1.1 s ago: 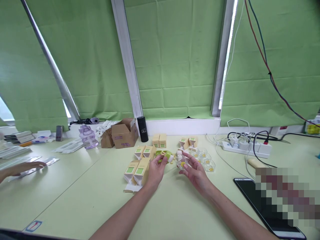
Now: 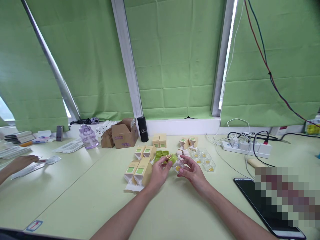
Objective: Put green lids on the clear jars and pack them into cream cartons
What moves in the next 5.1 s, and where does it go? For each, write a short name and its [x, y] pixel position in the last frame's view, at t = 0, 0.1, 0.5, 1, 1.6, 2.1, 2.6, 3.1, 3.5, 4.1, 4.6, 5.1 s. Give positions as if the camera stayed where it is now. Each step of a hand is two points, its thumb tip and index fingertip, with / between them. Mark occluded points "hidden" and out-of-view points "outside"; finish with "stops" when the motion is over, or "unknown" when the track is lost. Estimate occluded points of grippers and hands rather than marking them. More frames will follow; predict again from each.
green lid with yellow ring: [173, 159] [173, 159] [173, 159] [174, 160] [175, 160] [176, 161] [176, 160] [177, 161] [179, 160] [178, 161] [177, 163] [175, 165]
left hand: [174, 161]/[174, 157] [174, 161]/[175, 157] [174, 161]/[175, 158] [174, 161]/[173, 157] [174, 161]/[174, 158] [174, 161]/[174, 158] [175, 165]/[173, 157] [178, 167]/[175, 157] [176, 166]/[174, 158] [175, 165]/[173, 156] [178, 168]/[175, 156] [178, 171]/[177, 161]
right hand: [179, 169]/[180, 157] [179, 170]/[180, 157] [178, 172]/[179, 157] [178, 172]/[178, 158] [177, 173]/[178, 158] [177, 173]/[178, 158] [179, 168]/[181, 156] [181, 167]/[180, 157] [186, 162]/[181, 155] [186, 164]/[184, 154] [182, 170]/[184, 154] [184, 167]/[185, 155]

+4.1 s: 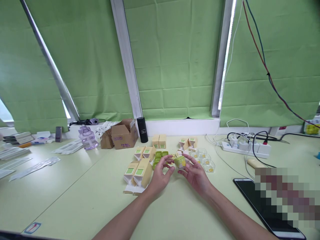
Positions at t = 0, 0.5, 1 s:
clear jar with yellow sticker: [182, 163] [179, 166] [178, 170]
left hand: [175, 166]/[173, 157] [178, 169]/[174, 156] [178, 172]/[176, 162]
right hand: [186, 165]/[183, 155] [181, 171]/[183, 155] [184, 168]/[185, 156]

